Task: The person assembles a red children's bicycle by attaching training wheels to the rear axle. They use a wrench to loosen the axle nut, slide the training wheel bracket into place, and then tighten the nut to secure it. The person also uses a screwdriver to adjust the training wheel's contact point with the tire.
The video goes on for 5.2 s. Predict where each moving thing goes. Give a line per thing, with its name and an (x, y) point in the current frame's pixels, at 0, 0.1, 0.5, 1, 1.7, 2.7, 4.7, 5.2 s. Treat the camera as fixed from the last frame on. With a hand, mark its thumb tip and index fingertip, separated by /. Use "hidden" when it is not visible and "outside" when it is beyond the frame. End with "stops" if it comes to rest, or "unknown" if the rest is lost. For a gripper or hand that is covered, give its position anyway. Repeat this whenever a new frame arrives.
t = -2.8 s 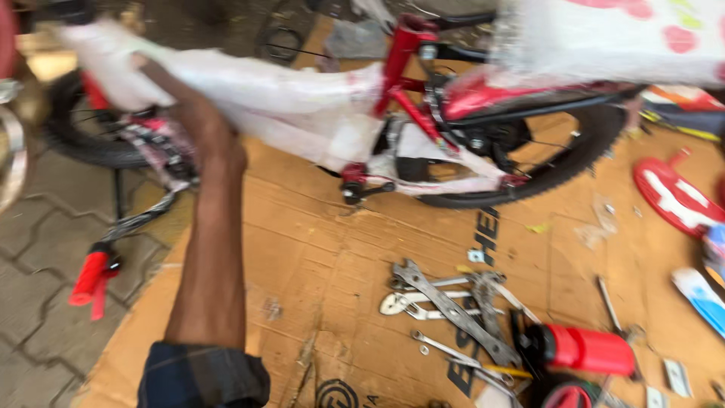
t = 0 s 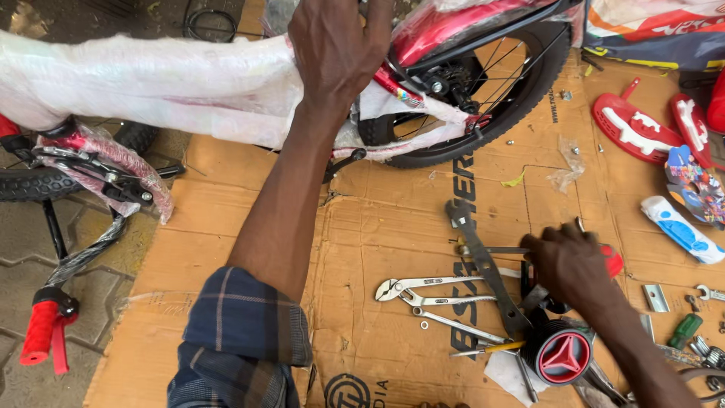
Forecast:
red children's bicycle in protective wrap: (317, 96) (316, 96) (313, 98) (344, 105) (320, 95) (341, 88) hidden hidden
long offset ring wrench: (515, 250) (520, 255) (570, 183) (509, 206) (560, 147) (546, 114) (537, 142) (547, 136)
left hand: outside outside outside (424, 30)/(389, 4) (468, 129)/(486, 119) (459, 79)/(453, 55) unknown
right hand: (530, 260)/(527, 248) (540, 265)/(542, 258) (586, 216)/(573, 208) (516, 215)/(503, 215) (538, 152)/(535, 149) (531, 124)/(537, 111) (499, 145)/(494, 141) (508, 143)/(504, 138)

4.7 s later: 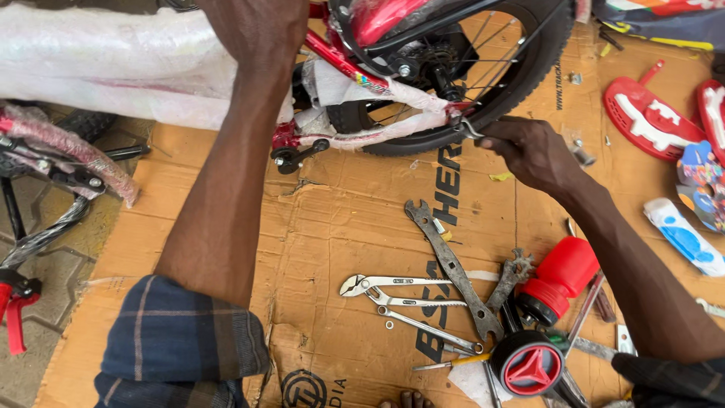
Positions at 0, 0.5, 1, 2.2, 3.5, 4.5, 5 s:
long offset ring wrench: (527, 142) (541, 136) (572, 57) (565, 90) (543, 79) (527, 144) (385, 293)
right hand: (483, 141)/(479, 137) (492, 140)/(489, 134) (518, 125)/(490, 130) (498, 124)/(478, 121) (599, 73)/(619, 67) (530, 172)/(522, 177) (451, 244)/(443, 232)

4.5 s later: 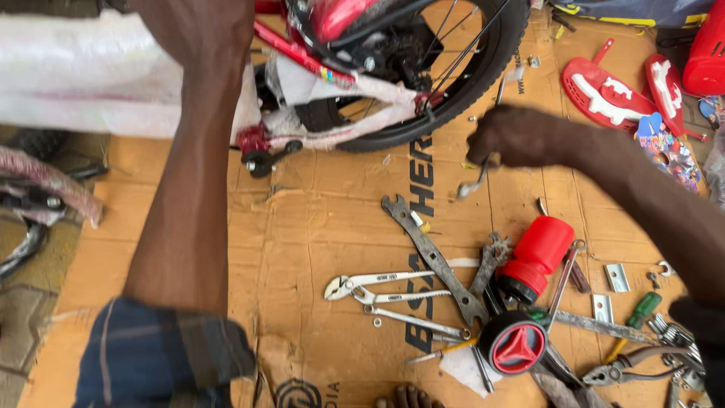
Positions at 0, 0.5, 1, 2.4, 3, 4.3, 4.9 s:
long offset ring wrench: (493, 130) (369, 290) stops
red and black training wheel with bracket: (515, 345) (515, 345) (515, 345) (515, 345) (515, 345) (522, 238) (475, 249)
flat grey multi-size spanner: (434, 260) (434, 260) (432, 264) (404, 283) stops
right hand: (500, 157)/(492, 162) (431, 233)/(422, 223) (410, 228)/(420, 226) (427, 127)/(437, 125) (420, 125)/(434, 115) (545, 247)/(535, 229) (463, 201)/(474, 211)

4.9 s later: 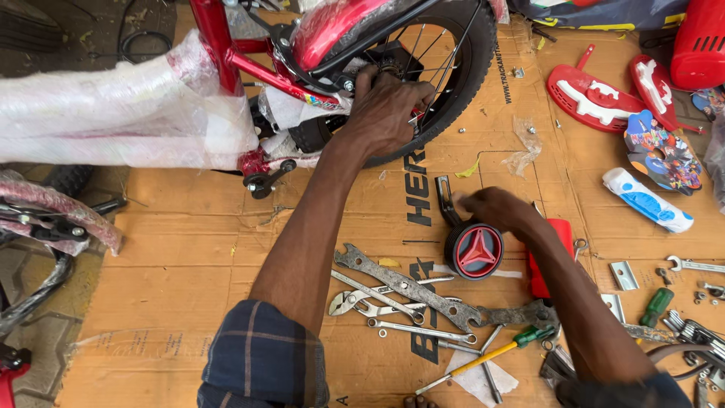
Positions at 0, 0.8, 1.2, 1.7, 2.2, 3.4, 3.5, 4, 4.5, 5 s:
red children's bicycle in protective wrap: (234, 100) (233, 97) (233, 100) (235, 98) (235, 99) (213, 74) (214, 70) (214, 84) (218, 86) (212, 78)
red and black training wheel with bracket: (475, 248) (424, 193) (429, 186) (435, 184) (426, 192) (414, 181) stops
left hand: (395, 123)/(422, 106) (396, 121)/(420, 96) (413, 105)/(419, 97) (425, 118)/(408, 106) (412, 119)/(413, 99) outside outside outside outside outside
right hand: (457, 202)/(471, 213) (412, 149)/(409, 139) (436, 104)/(435, 95) (429, 77)/(436, 82) (435, 74)/(441, 50) (390, 3)/(387, 8) outside (383, 26)/(381, 27) (337, 76)/(346, 55) outside

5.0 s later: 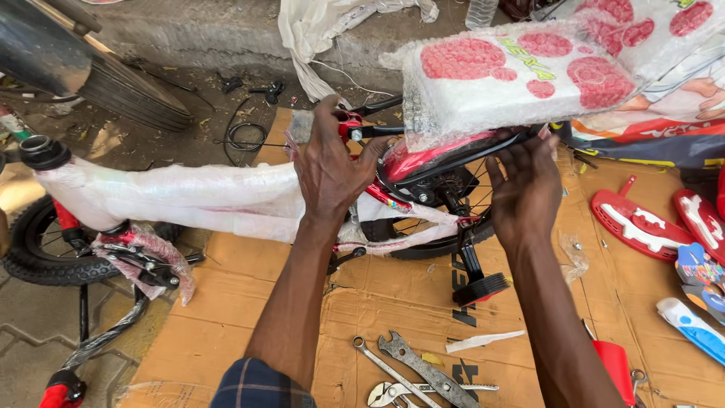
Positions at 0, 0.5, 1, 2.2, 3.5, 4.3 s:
red children's bicycle in protective wrap: (328, 206) (327, 208) (324, 201) (319, 203) (328, 205) (335, 228)
left hand: (386, 132)/(334, 97) (389, 136)/(333, 101) (386, 162)/(333, 146) (376, 204)/(393, 183) (377, 205)/(397, 189) (384, 219)/(418, 209)
right hand: (546, 142)/(521, 139) (544, 130)/(506, 133) (522, 130)/(499, 138) (500, 128)/(484, 141) (419, 213)/(426, 189) outside

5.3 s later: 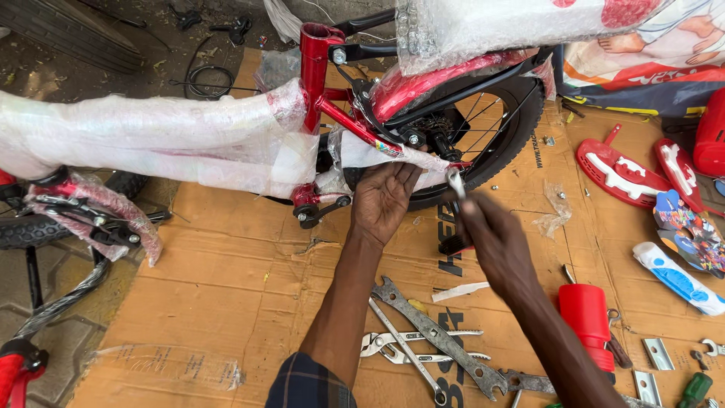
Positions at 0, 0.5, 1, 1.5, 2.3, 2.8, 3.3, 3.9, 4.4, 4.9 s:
red children's bicycle in protective wrap: (306, 136) (306, 150) (307, 147) (308, 148) (313, 146) stops
small silver combination wrench: (461, 198) (421, 183) (416, 151) (418, 208) (431, 275) (427, 294) stops
left hand: (391, 163)/(407, 148) (394, 145)/(428, 137) (388, 152)/(412, 146) (395, 149)/(423, 143) (401, 155)/(425, 141) (396, 158)/(411, 149) (393, 158)/(410, 156) (402, 155)/(412, 156) (397, 150)/(417, 142) (401, 152)/(422, 142)
right hand: (466, 207)/(450, 206) (418, 183)/(406, 195) (436, 151)/(429, 140) (414, 174)/(407, 180) (428, 247)/(427, 244) (413, 159)/(427, 152) (415, 155)/(426, 151) (420, 157)/(431, 153) (419, 155)/(428, 161) (423, 155)/(430, 165)

